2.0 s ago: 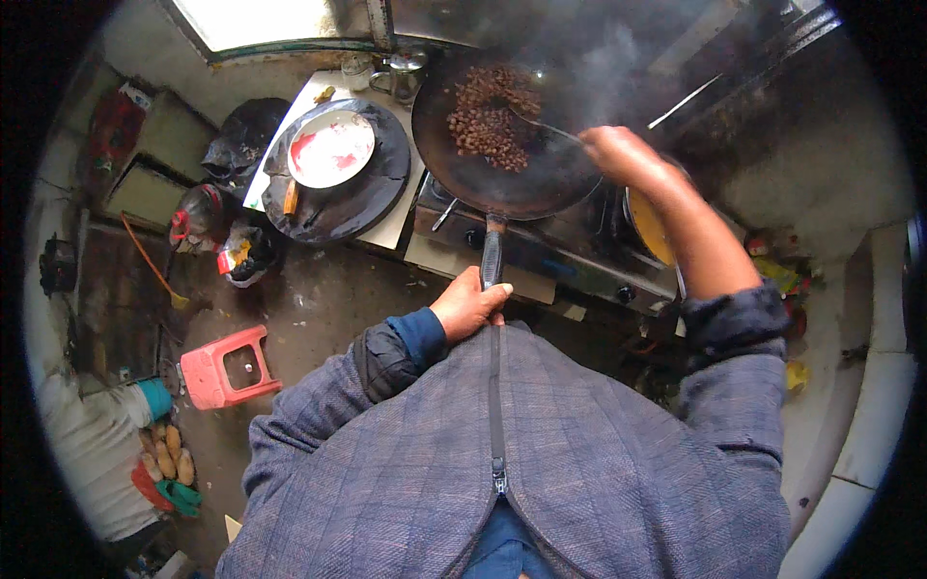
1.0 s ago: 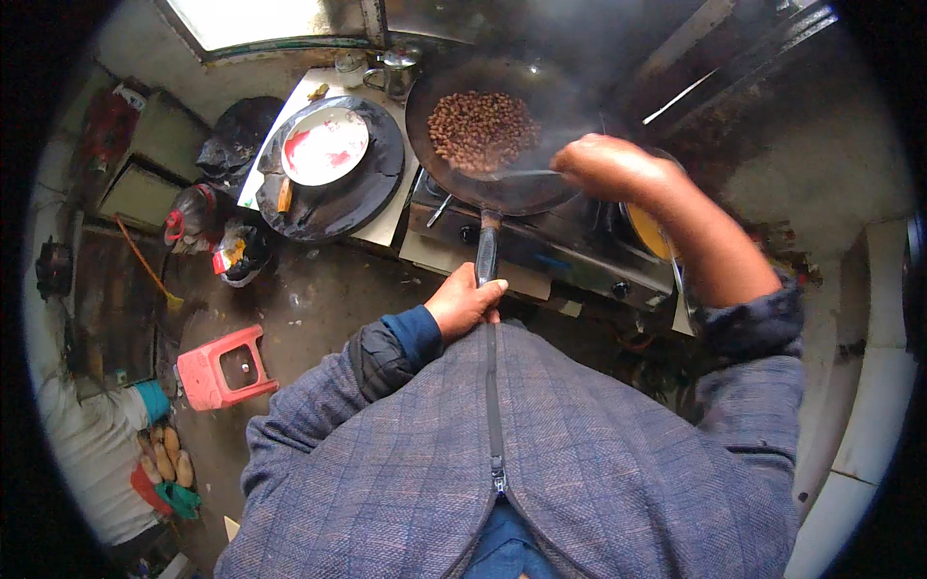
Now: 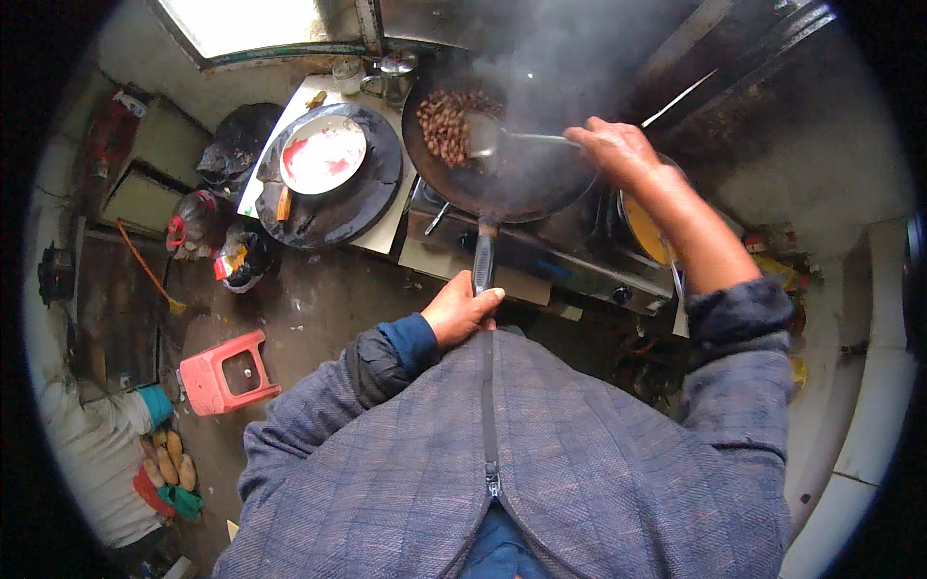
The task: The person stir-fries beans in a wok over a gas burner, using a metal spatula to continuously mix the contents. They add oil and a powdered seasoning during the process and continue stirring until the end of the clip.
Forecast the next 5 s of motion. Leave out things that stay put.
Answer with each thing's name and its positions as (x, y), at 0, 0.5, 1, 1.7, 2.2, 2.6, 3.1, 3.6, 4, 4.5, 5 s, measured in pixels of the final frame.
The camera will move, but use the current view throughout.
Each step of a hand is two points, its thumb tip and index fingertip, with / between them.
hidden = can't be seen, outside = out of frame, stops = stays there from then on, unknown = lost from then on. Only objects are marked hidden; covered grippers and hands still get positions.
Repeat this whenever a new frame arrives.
metal spatula: (527, 138) (506, 135) (565, 152) (504, 156) (600, 156) (526, 132) (537, 146) (577, 168) (519, 132) (540, 132) (573, 181)
pile of reddish-brown beans: (453, 126) (466, 120) (494, 127) (475, 128) (495, 127) (466, 134) (474, 144) (473, 144) (472, 123) (482, 127) (475, 144)
right hand: (590, 150)/(580, 143) (546, 156)/(536, 153) (596, 163)/(588, 157) (553, 171)/(548, 171) (642, 161)/(638, 158) (584, 147)/(568, 132) (581, 162)/(571, 149) (624, 161)/(622, 161) (557, 151)/(555, 151) (577, 154)/(569, 143) (623, 171)/(619, 172)

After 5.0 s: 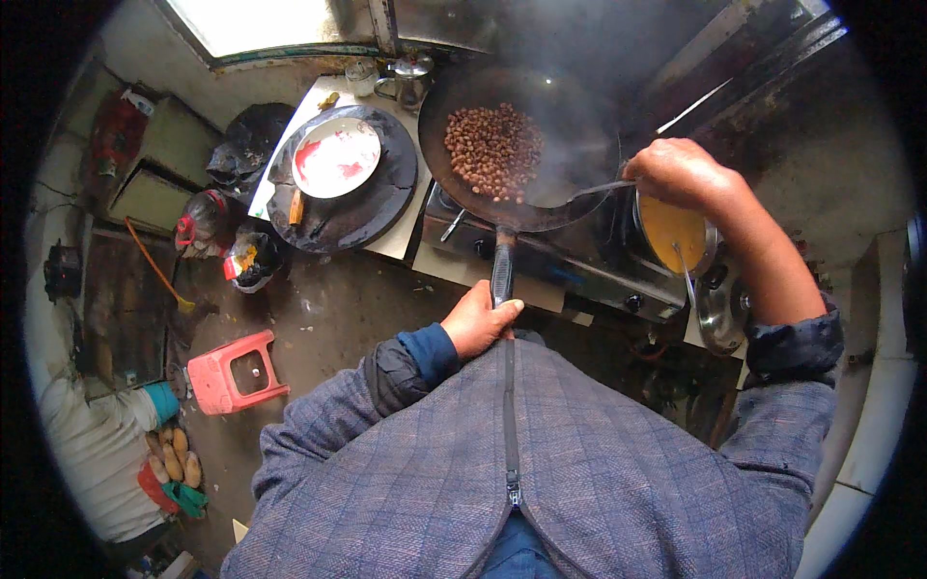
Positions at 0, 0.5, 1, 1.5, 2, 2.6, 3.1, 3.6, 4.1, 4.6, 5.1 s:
metal spatula: (591, 190) (575, 150) (536, 132) (532, 179) (608, 180) (582, 174) (550, 138) (553, 138) (588, 158) (536, 148) (561, 166)
pile of reddish-brown beans: (492, 151) (501, 131) (487, 132) (484, 147) (511, 135) (489, 149) (493, 130) (498, 135) (493, 152) (485, 139) (491, 143)
right hand: (641, 181)/(637, 182) (626, 172)/(620, 165) (585, 159)/(572, 144) (588, 188)/(585, 186) (655, 183)/(646, 175) (636, 172)/(630, 170) (592, 167)/(588, 157) (588, 162)/(580, 146) (652, 155)/(639, 153) (574, 173)/(568, 157) (613, 196)/(605, 177)

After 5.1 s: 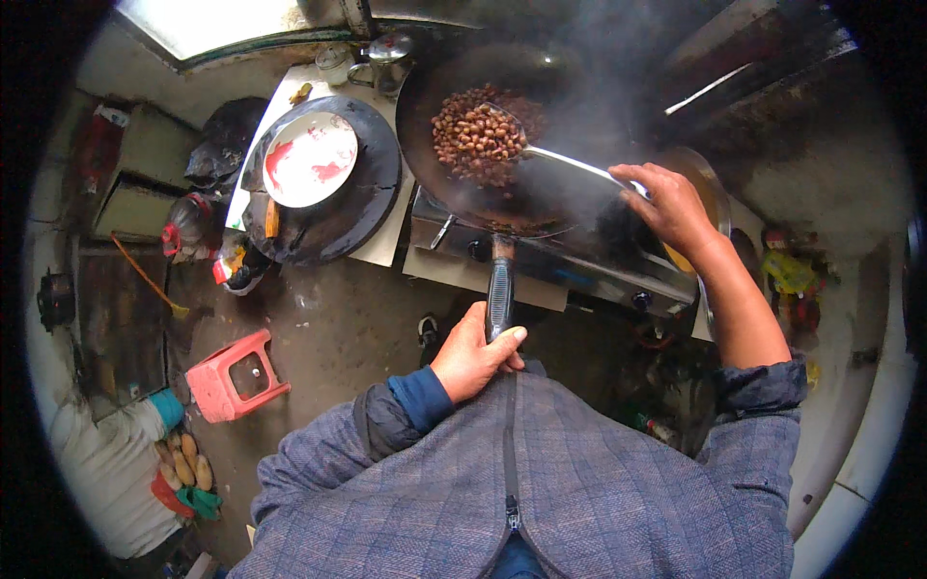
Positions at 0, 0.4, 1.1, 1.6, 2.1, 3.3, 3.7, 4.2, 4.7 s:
metal spatula: (565, 159) (624, 155) (643, 171) (530, 127) (499, 137) (593, 192) (585, 194) (570, 199) (570, 199)
glass seasoning jar: (335, 64) (335, 64) (335, 64) (335, 64) (335, 64) (332, 59) (318, 52) (314, 87) (348, 84)
small white seasoning spoon: hidden hidden hidden hidden hidden hidden (361, 76) (368, 106) (397, 105)
pile of reddish-brown beans: (482, 135) (490, 135) (502, 137) (473, 121) (476, 101) (483, 114) stops
left hand: (522, 329)/(508, 324) (498, 334)/(480, 308) (375, 240)/(372, 213) (295, 103)/(289, 98) (322, 81)/(308, 75) (355, 78)/(337, 57) (355, 110)/(356, 42) (354, 146)/(370, 70) (373, 138)/(394, 64)
right hand: (625, 194)/(616, 172) (682, 190)/(672, 172) (708, 193)/(692, 179) (592, 173)/(582, 152) (526, 175)/(536, 169) (653, 249)/(647, 227) (464, 119)/(469, 84) (384, 117)/(388, 106) (410, 116)/(414, 107)

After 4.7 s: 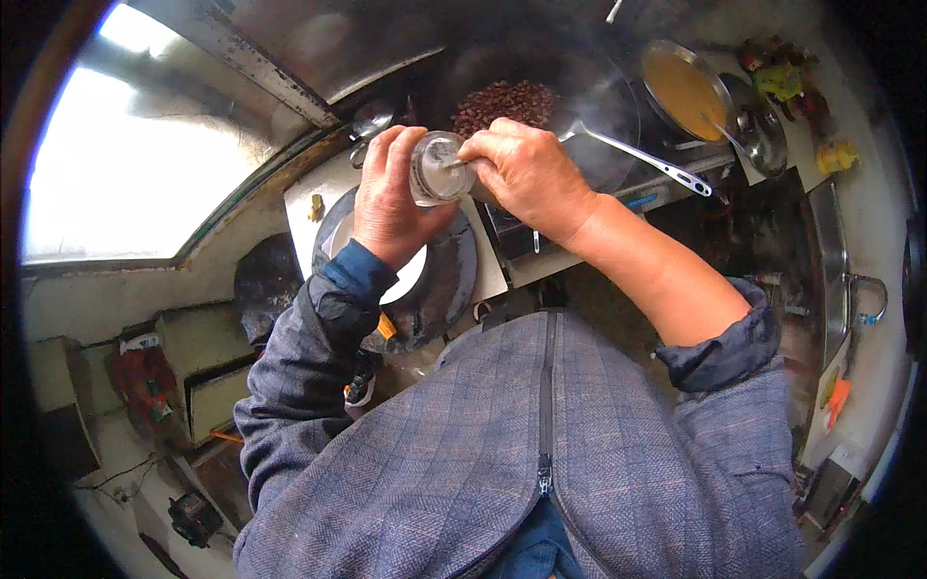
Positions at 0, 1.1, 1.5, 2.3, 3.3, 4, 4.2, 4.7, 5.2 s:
metal spatula: (629, 149) (629, 149) (629, 149) (629, 149) (595, 145) (633, 130) (567, 103) (555, 153) (612, 120)
glass seasoning jar: (439, 168) (441, 141) (412, 150) (414, 148) (334, 167) (330, 174) stops
small white seasoning spoon: (455, 161) (494, 110) (541, 57) (538, 68) hidden hidden hidden hidden hidden
pile of reddish-brown beans: (504, 109) (504, 109) (504, 109) (504, 109) (504, 109) (513, 110) (506, 109) (497, 131) (521, 115)
left hand: (445, 200)/(425, 129) (462, 164)/(420, 118) (438, 172)/(389, 128) (437, 171)/(391, 127) (350, 171)/(318, 168) (312, 200)/(267, 199) (335, 229)/(281, 215) (607, 256)/(576, 252) (624, 253)/(620, 251)
right hand: (473, 163)/(469, 154) (531, 111)/(523, 107) (569, 63)/(565, 62) (576, 73)/(569, 71) (679, 168)/(659, 147) (682, 140)/(665, 126) (617, 127)/(600, 108) (605, 145)/(599, 143) (653, 113)/(638, 105)

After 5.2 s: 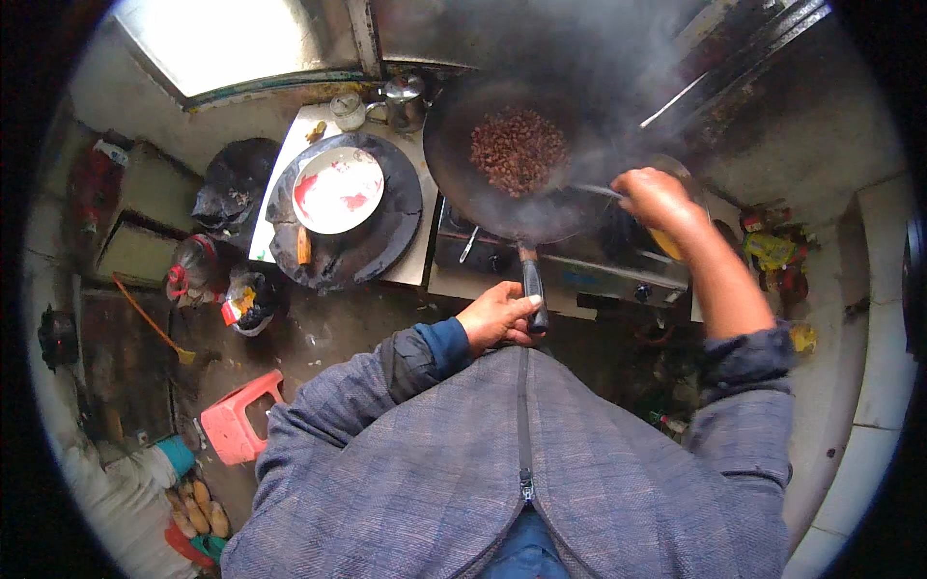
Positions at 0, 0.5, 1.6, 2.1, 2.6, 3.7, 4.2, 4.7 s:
black wok with long handle: (519, 156) (523, 159) (520, 157) (520, 157) (520, 157) (520, 157) (523, 142) (537, 117)
metal spatula: (587, 187) (615, 149) (604, 156) (547, 143) (539, 170) (589, 159) (648, 167) (615, 130)
pile of reddish-brown beans: (517, 151) (495, 159) (505, 139) (479, 150) (489, 152) (503, 164) hidden hidden
left hand: (536, 296)/(535, 299) (526, 287)/(524, 289) (501, 279)/(500, 287) (497, 271)/(481, 274) (495, 268)/(483, 264) (553, 283)/(548, 293) (597, 255)/(596, 269) (629, 233)/(616, 247)
right hand: (626, 200)/(617, 189) (657, 146)/(652, 146) (648, 153)/(638, 148) (607, 151)/(587, 139) (585, 177)/(575, 169) (630, 156)/(619, 147) (690, 158)/(681, 151) (654, 135)/(651, 128)

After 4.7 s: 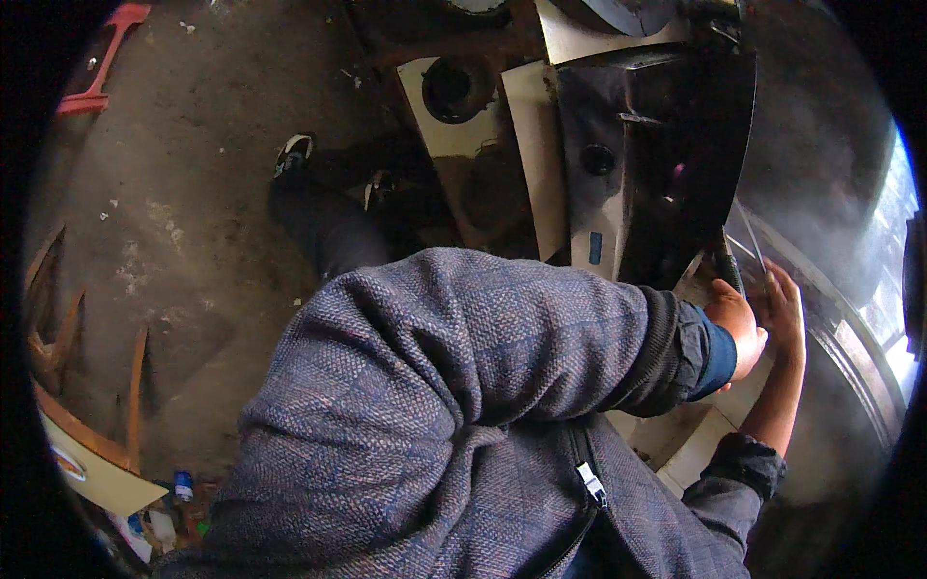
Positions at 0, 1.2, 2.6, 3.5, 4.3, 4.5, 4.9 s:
black wok with long handle: (731, 145) (726, 157) (739, 173) (740, 175) (745, 177) stops
metal spatula: (750, 232) (724, 166) (725, 208) (706, 214) (717, 172) (734, 200) (720, 184)
pile of reddish-brown beans: hidden (720, 129) (727, 129) (731, 153) (723, 131) (729, 133) (702, 122)
left hand: (756, 326)/(724, 311) (659, 276)/(638, 269) (651, 280)/(636, 267) (653, 283)/(638, 271) (656, 286)/(641, 275) (656, 287)/(642, 277) (654, 294)/(635, 275)
right hand: (765, 274)/(758, 261) (723, 216)/(716, 205) (732, 251)/(729, 245) (720, 254)/(713, 247) (714, 212)/(711, 199) (734, 242)/(730, 228) (723, 226)/(726, 211)

